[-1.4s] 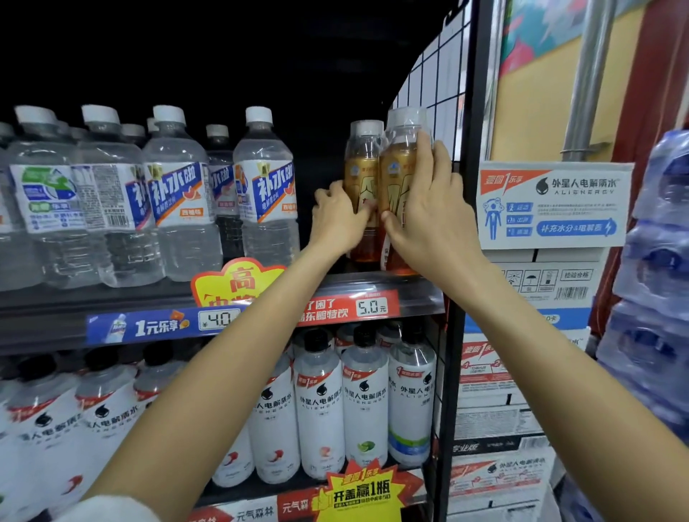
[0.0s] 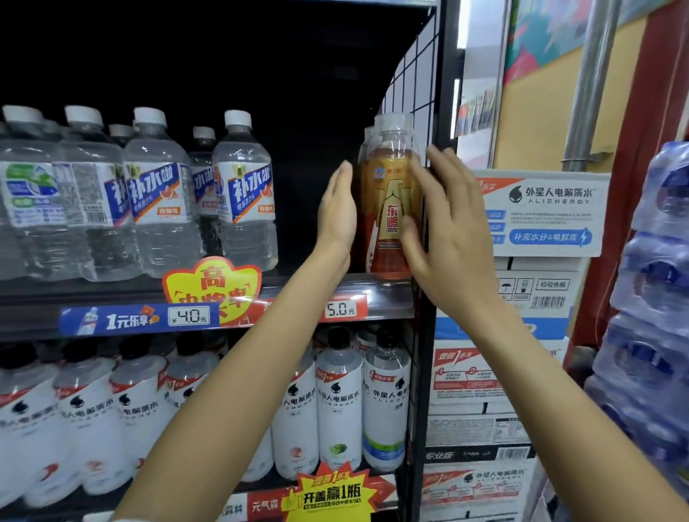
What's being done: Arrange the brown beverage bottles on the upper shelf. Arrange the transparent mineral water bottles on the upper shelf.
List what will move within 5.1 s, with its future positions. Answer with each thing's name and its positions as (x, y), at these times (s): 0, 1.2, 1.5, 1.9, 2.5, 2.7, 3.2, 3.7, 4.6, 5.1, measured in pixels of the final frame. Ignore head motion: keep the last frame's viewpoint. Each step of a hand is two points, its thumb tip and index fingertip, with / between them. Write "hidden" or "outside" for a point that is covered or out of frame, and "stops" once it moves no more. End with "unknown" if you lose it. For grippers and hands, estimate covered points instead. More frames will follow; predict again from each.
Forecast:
small clear bottle, pink and blue label: hidden hidden (7, 197) (7, 197) (7, 197) outside outside outside outside outside
left hand: (349, 168)/(354, 163) (9, 230)/outside outside outside outside outside outside outside outside (60, 219)/outside
right hand: (411, 211)/(419, 160) (23, 234)/(41, 219) (13, 232)/(40, 217) (6, 201)/(8, 186) outside outside outside outside outside (44, 213)/(62, 174)

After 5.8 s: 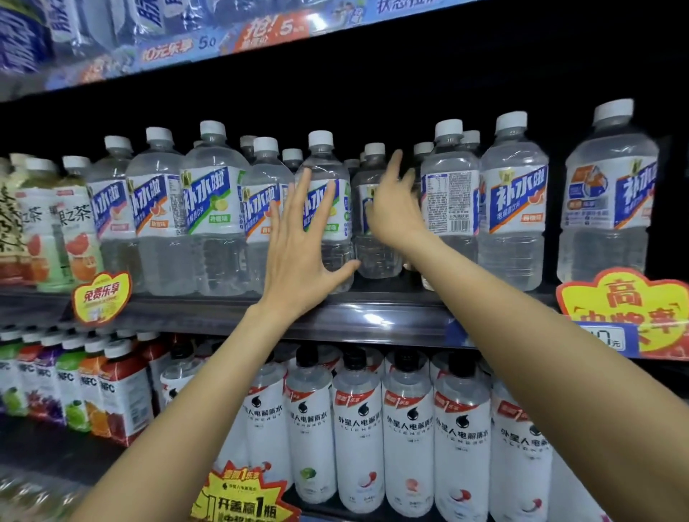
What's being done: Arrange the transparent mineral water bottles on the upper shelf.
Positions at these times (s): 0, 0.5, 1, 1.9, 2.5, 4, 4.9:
small clear bottle, green and blue label: (376, 212) (363, 212) (343, 212) stops
left hand: (360, 254)/(329, 179) (356, 251)/(331, 182) (360, 256)/(309, 177) (352, 238)/(349, 198) (348, 240)/(351, 203) stops
right hand: (370, 206)/(401, 151) (360, 191)/(381, 179) (338, 180)/(347, 187) (388, 255)/(388, 231) (397, 260)/(400, 233) (368, 216)/(373, 167) (393, 235)/(390, 216)

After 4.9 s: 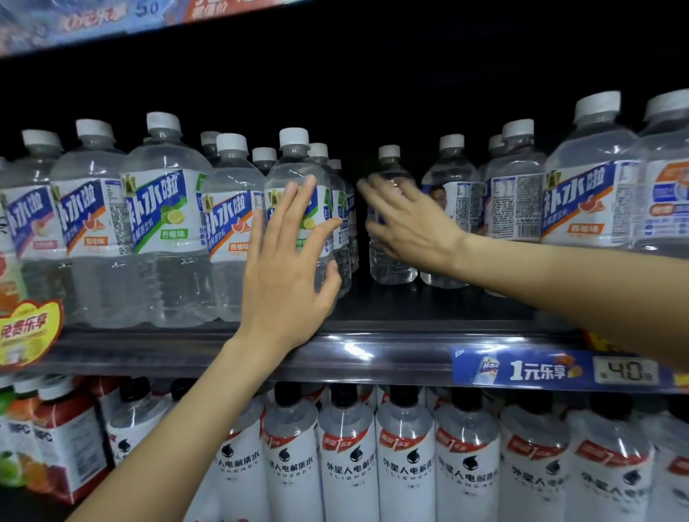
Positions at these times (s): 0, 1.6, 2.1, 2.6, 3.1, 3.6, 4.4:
small clear bottle, green and blue label: (392, 215) (427, 211) stops
small clear bottle, pink and blue label: hidden (344, 217) (340, 216) (344, 217) (387, 217) (392, 218) (380, 221)
left hand: (332, 255)/(333, 217) (344, 275)/(347, 255) (362, 266)/(361, 233) (358, 268)/(357, 237) (367, 243)/(350, 244) (334, 231)/(317, 173) (412, 246)/(404, 202)
right hand: (382, 246)/(378, 224) (375, 252)/(352, 236) (354, 252)/(332, 242) (365, 236)/(322, 232) (384, 228)/(359, 221) (395, 246)/(402, 200) (453, 223)/(444, 195)

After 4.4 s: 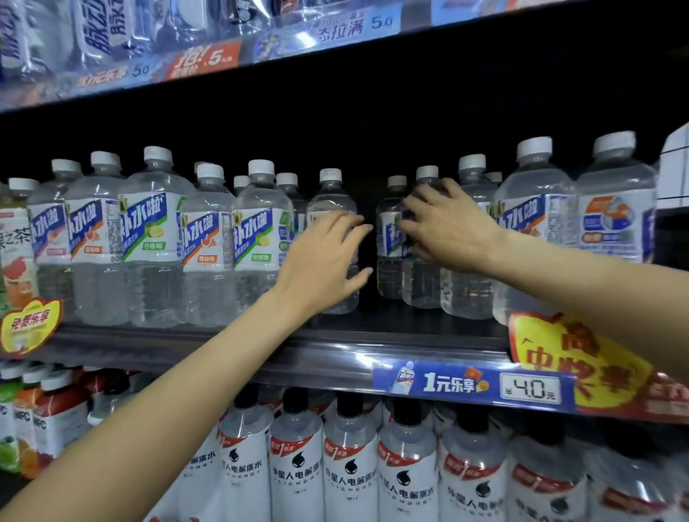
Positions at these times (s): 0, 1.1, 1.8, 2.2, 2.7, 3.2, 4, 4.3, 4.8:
small clear bottle, green and blue label: (394, 238) (400, 239) (409, 239) (373, 241) (316, 243) (310, 241) stops
left hand: (367, 265)/(362, 226) (407, 236)/(384, 188) (421, 223)/(394, 166) (377, 231)/(353, 168) (358, 257)/(318, 180) (345, 266)/(316, 187) (377, 242)/(375, 191) (454, 221)/(424, 161) (458, 234)/(419, 172)
right hand: (410, 246)/(403, 220) (451, 260)/(446, 236) (442, 244)/(449, 225) (379, 258)/(388, 221) (359, 221)/(358, 209) (332, 215)/(350, 191) (369, 219)/(368, 194) (488, 212)/(488, 205) (481, 228)/(492, 181)

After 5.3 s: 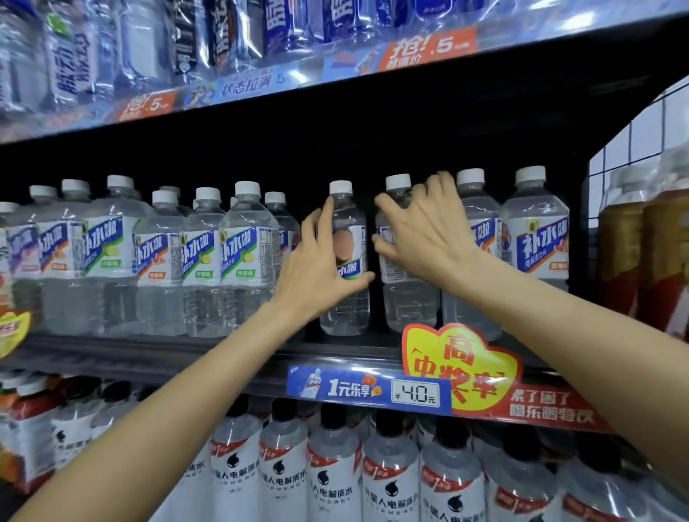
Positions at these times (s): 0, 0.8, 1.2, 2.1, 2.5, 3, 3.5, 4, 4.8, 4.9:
small clear bottle, blue label with portrait: (343, 259) (317, 260) (317, 257) (267, 254) (267, 254) (267, 254) (267, 254) (267, 254) hidden hidden
small clear bottle, pink and blue label: (406, 254) (359, 260) (338, 259) (301, 259) (319, 258) (308, 258) (300, 258) stops
left hand: (374, 274)/(330, 195) (317, 272)/(309, 206) (316, 293)/(316, 230) (340, 275)/(278, 203) (311, 273)/(284, 208) (324, 308)/(284, 219) (328, 305)/(305, 220) (328, 298)/(304, 221) (403, 260)/(401, 223) (448, 263)/(426, 208)
right hand: (376, 230)/(391, 201) (343, 265)/(369, 233) (323, 263)/(353, 231) (318, 239)/(321, 222) (303, 250)/(362, 219) (285, 249)/(324, 232) (339, 241)/(349, 215) (316, 245)/(331, 213) (440, 249)/(432, 232) (491, 253)/(491, 231)

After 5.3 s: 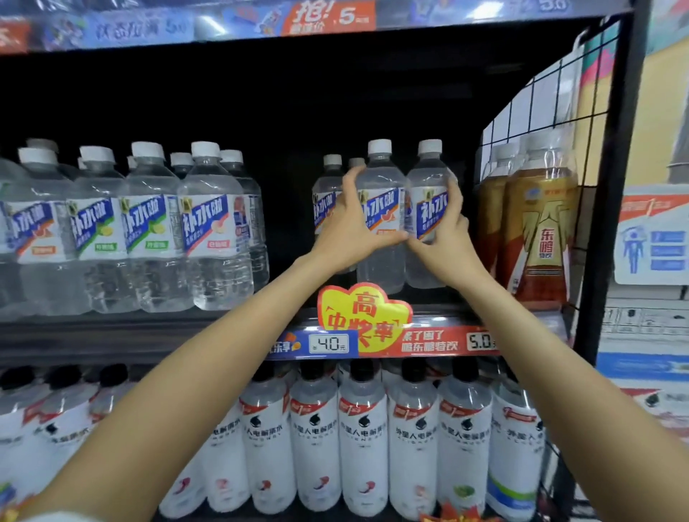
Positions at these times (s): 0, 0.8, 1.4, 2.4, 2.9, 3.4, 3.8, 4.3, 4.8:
large clear bottle, orange and blue label: (381, 216) (312, 218) hidden (289, 216) stops
large clear bottle, orange and blue label: (431, 214) (349, 216) (316, 223) (266, 224) stops
small clear bottle, orange and blue label: (331, 213) (331, 213) (331, 213) (331, 213) (331, 213) (335, 215) (344, 216) (326, 219) (325, 221)
left hand: (410, 234)/(362, 163) (294, 198)/(287, 175) (320, 247)/(281, 171) (293, 259)/(248, 172) (302, 247)/(259, 169) (298, 228)/(265, 167) (300, 226)/(263, 166) (353, 230)/(312, 165) (348, 231)/(315, 166)
right hand: (399, 235)/(450, 175) (330, 254)/(366, 195) (305, 242)/(330, 185) (281, 249)/(300, 189) (290, 238)/(296, 195) (321, 212)/(356, 178) (334, 207)/(362, 179) (350, 194)/(348, 183) (355, 216)/(366, 185)

